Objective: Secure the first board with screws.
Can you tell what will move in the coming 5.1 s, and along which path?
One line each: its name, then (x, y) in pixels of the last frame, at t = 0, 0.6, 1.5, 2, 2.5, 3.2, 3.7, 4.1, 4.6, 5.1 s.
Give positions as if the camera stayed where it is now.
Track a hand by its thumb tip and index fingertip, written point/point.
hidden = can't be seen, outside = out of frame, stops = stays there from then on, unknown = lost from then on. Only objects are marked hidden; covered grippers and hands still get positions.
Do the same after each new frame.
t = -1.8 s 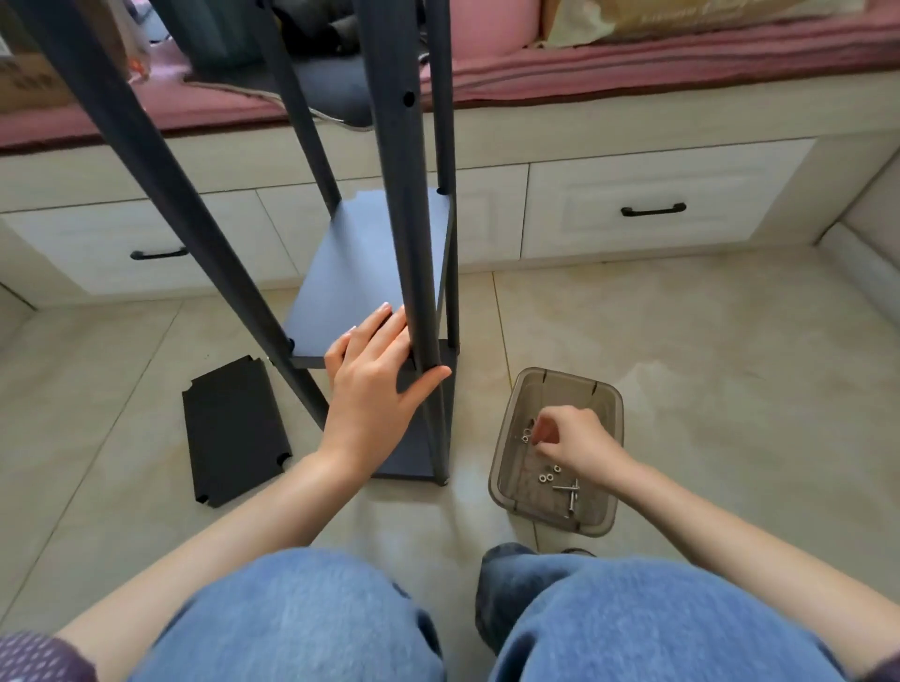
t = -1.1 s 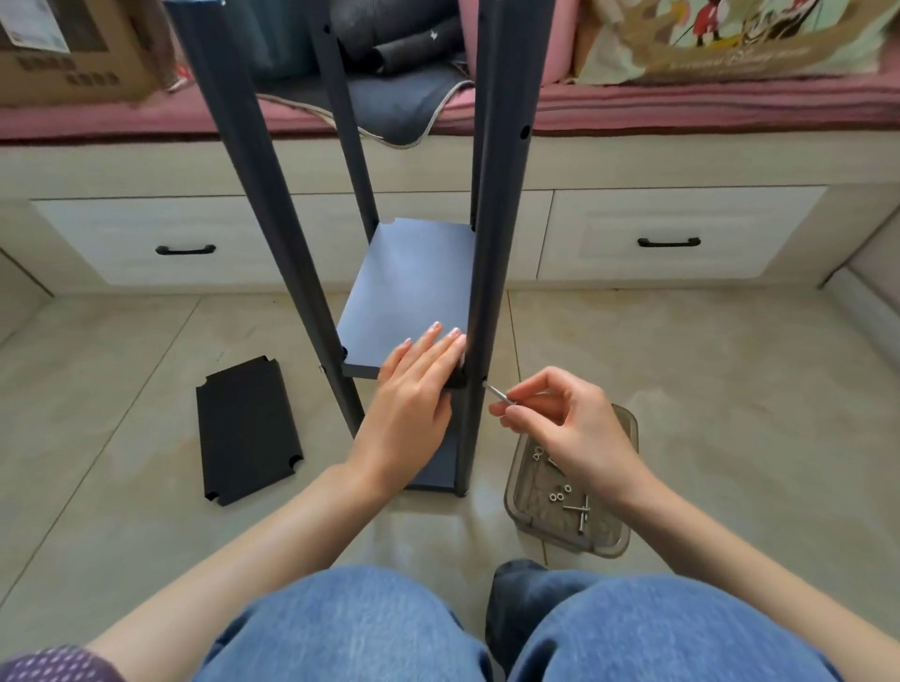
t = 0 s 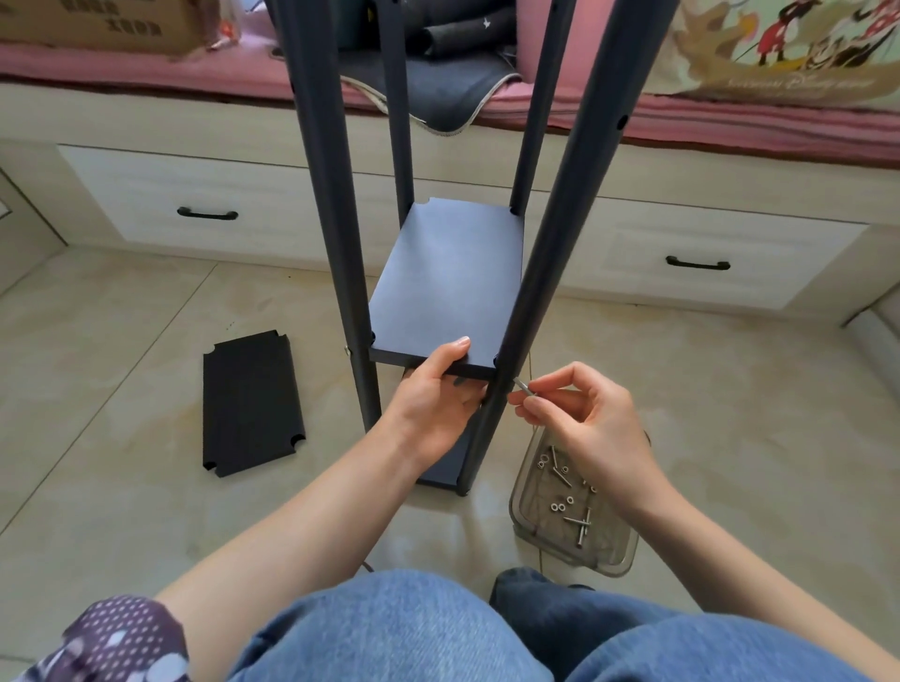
left hand: (475, 344)/(489, 342) (470, 343)/(481, 334) (467, 340)/(479, 337) (467, 336)/(475, 332) (470, 336)/(475, 329) (470, 337)/(478, 332) (470, 347)/(480, 348) (478, 344)/(483, 341) (485, 355)/(456, 372) (532, 384)/(515, 322)
right hand: (525, 400)/(531, 396) (521, 400)/(528, 399) (519, 393)/(523, 384) (515, 386)/(525, 379) (525, 385)/(523, 381) (519, 376)/(530, 351) (518, 382)/(503, 346) (521, 385)/(507, 350) (527, 385)/(512, 351) (538, 378)/(515, 349)

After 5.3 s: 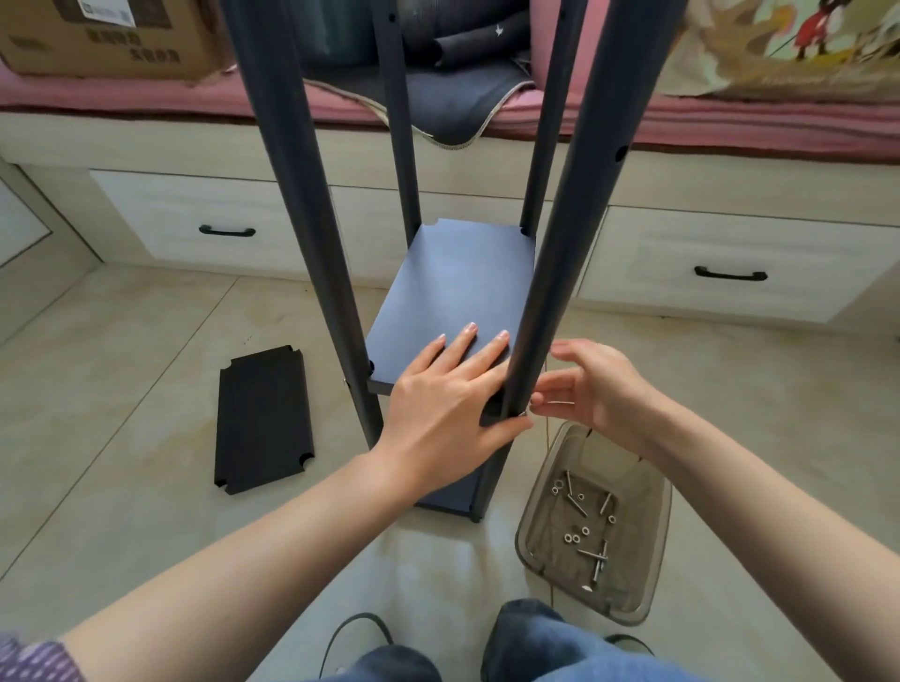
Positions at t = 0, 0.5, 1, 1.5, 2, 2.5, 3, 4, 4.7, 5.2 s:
black metal shelf rack: (451, 307) (446, 300) (451, 302) (457, 307) (473, 309) (470, 308) (461, 309) (348, 295) (231, 345) (223, 380)
left hand: (533, 416)/(521, 357) (521, 414)/(523, 328) (526, 410)/(522, 328) (529, 410)/(515, 336) (529, 408)/(523, 332) (530, 410)/(526, 332) (533, 409)/(521, 333) (421, 357)/(406, 287) (271, 413)/(242, 356) (228, 445)/(213, 397)
right hand: (548, 356)/(536, 353) (495, 319)/(500, 324) (539, 341)/(513, 349) (582, 514)/(576, 514) (586, 527)/(571, 523) (566, 501)/(560, 496) (521, 411)/(513, 412) (426, 363)/(412, 382) (323, 389)/(323, 408) (281, 417)/(284, 433)

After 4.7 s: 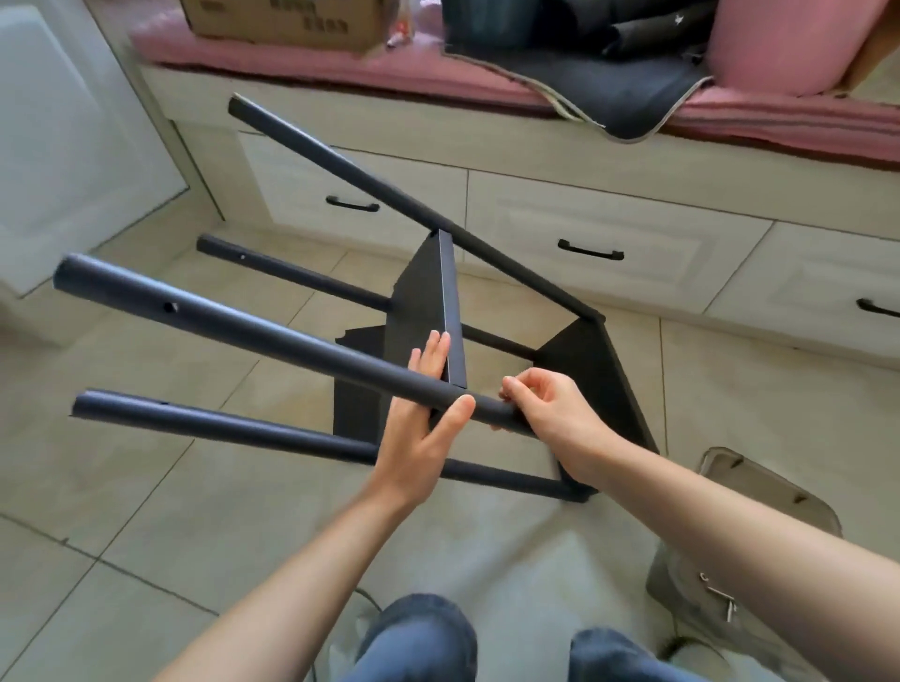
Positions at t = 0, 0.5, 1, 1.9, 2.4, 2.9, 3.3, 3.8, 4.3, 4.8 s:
black metal shelf rack: (426, 321) (394, 352) (384, 381) (381, 388) (391, 405) stops
silver screw: hidden hidden hidden (371, 479) (390, 511) (388, 518) (389, 520) hidden hidden hidden
left hand: (471, 396)/(444, 334) (402, 419)/(384, 369) (392, 454)/(372, 415) (384, 483)/(369, 392) (401, 516)/(386, 429) (396, 522)/(390, 449) (399, 525)/(386, 469) (401, 520)/(402, 443) stops
right hand: (501, 377)/(496, 396) (443, 398)/(444, 414) (430, 422)/(432, 436) (420, 444)/(422, 460) (438, 476)/(443, 493) (415, 474)/(419, 482) (405, 477)/(404, 477) (391, 486)/(389, 490) (392, 499)/(401, 501) (389, 502)/(396, 507)

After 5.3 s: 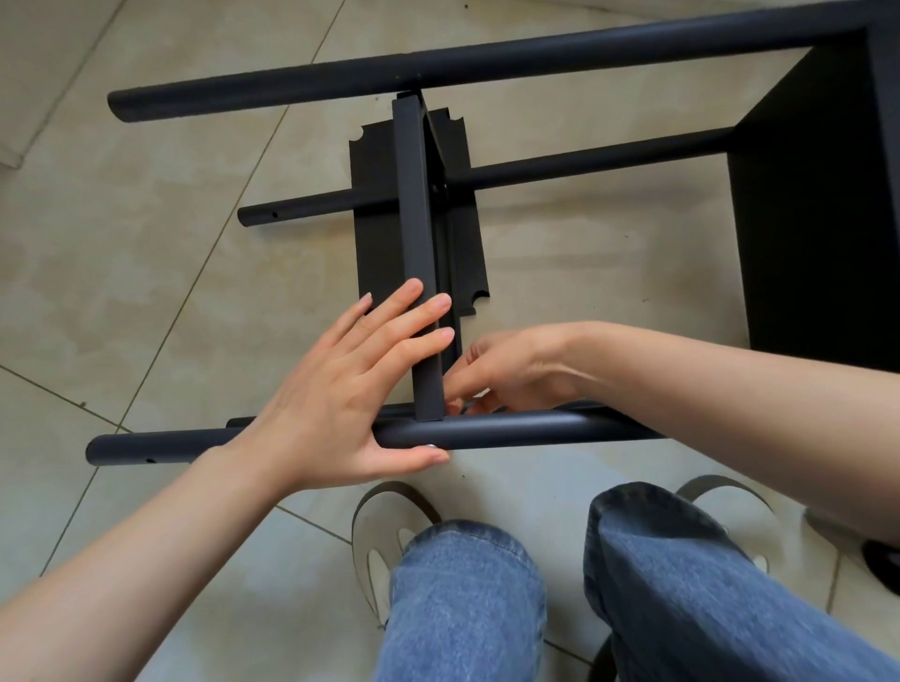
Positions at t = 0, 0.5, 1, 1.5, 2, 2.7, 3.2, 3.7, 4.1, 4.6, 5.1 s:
black metal shelf rack: (422, 262) (423, 260) (424, 259) (423, 259) (423, 258) (423, 259) (422, 260) (424, 262) (424, 271) (425, 290) (427, 273)
left hand: (450, 444)/(451, 326) (451, 445)/(452, 324) (451, 443)/(452, 324) (453, 443)/(451, 324) (454, 445)/(452, 326) (454, 446)/(452, 328) (455, 446)/(451, 328) (453, 444)/(450, 324) (452, 450)/(451, 320) (399, 472)/(393, 448) (394, 406)/(402, 417)
right hand: (438, 408)/(453, 415) (437, 408)/(448, 411) (439, 408)/(456, 414) (443, 408)/(456, 409) (438, 407)/(448, 417) (446, 402)/(457, 407) (444, 404)/(460, 411) (457, 399)/(451, 405) (549, 435)/(533, 417) (585, 458)/(573, 416) (645, 443)/(574, 398)

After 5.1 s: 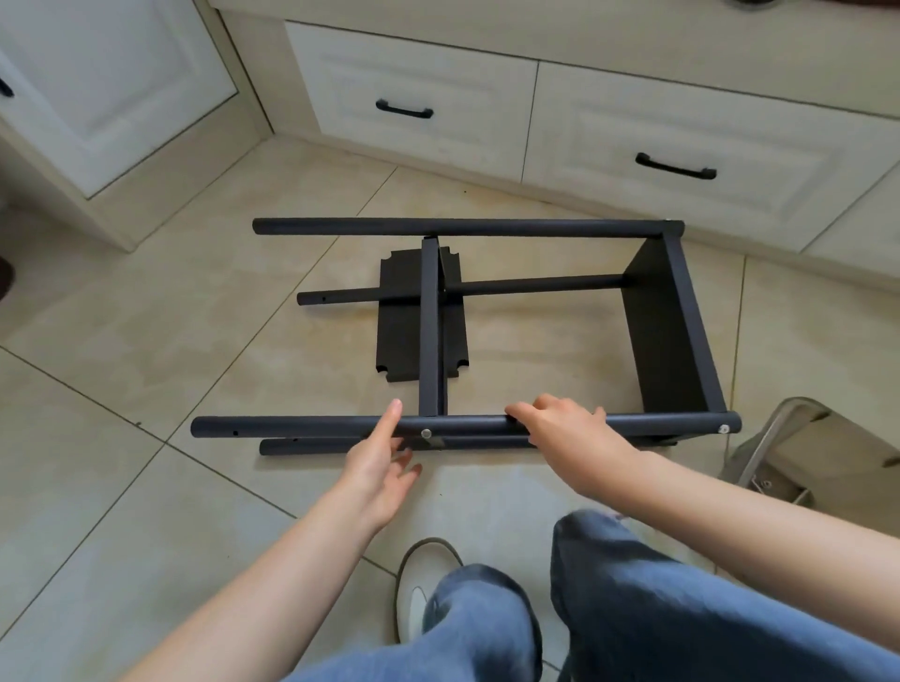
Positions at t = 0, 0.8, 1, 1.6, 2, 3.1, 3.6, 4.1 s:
black metal shelf rack: (433, 329) (452, 280) (479, 245) (658, 156) (724, 171) (712, 218) (722, 210) (742, 222)
silver screw: (426, 433) (429, 357) (456, 313) (598, 260) (622, 299) hidden hidden hidden
left hand: (405, 407)/(404, 429) (415, 333)/(400, 338) (444, 280)/(432, 283) (644, 186)/(607, 168) (701, 233)/(685, 218) (574, 304)/(597, 290) (527, 219)/(518, 183) (524, 203)/(502, 190)
right hand: (560, 442)/(518, 414) (543, 388)/(515, 359) (565, 357)/(543, 336) (621, 373)/(623, 335) (619, 399)/(621, 361) outside outside outside

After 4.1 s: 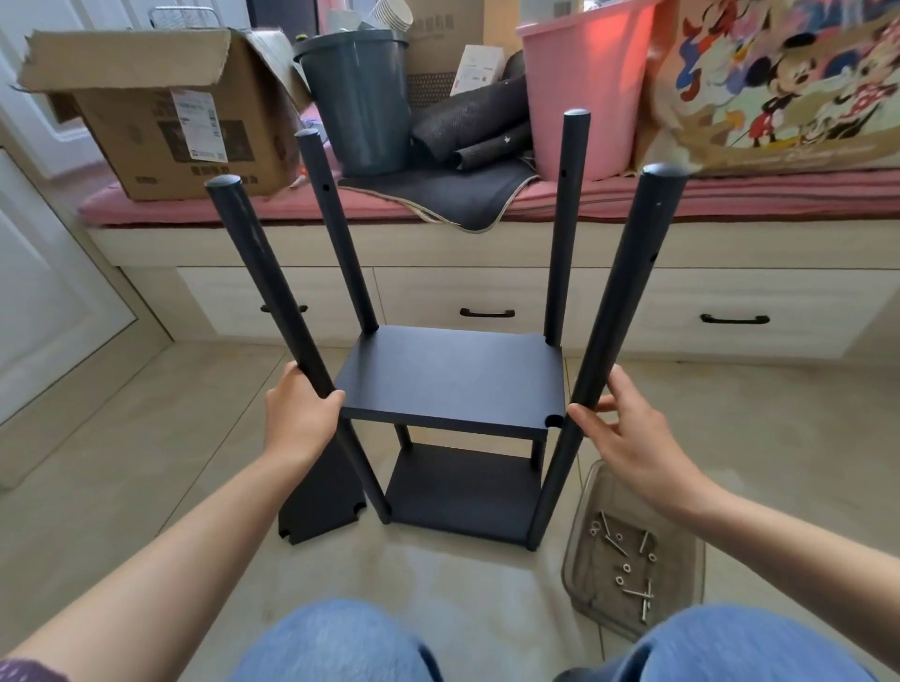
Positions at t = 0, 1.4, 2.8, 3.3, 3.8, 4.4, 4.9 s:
left hand: (336, 388)/(320, 382) (510, 423)/(535, 372) (527, 436)/(544, 387) (563, 447)/(539, 388) (557, 442)/(529, 394) (556, 441)/(530, 408) (556, 446)/(532, 406)
right hand: (570, 402)/(572, 382) (555, 388)/(553, 353) (551, 395)/(554, 360) (558, 405)/(571, 380) (612, 545)/(613, 536) (627, 542)/(620, 542) (624, 533)/(608, 512)

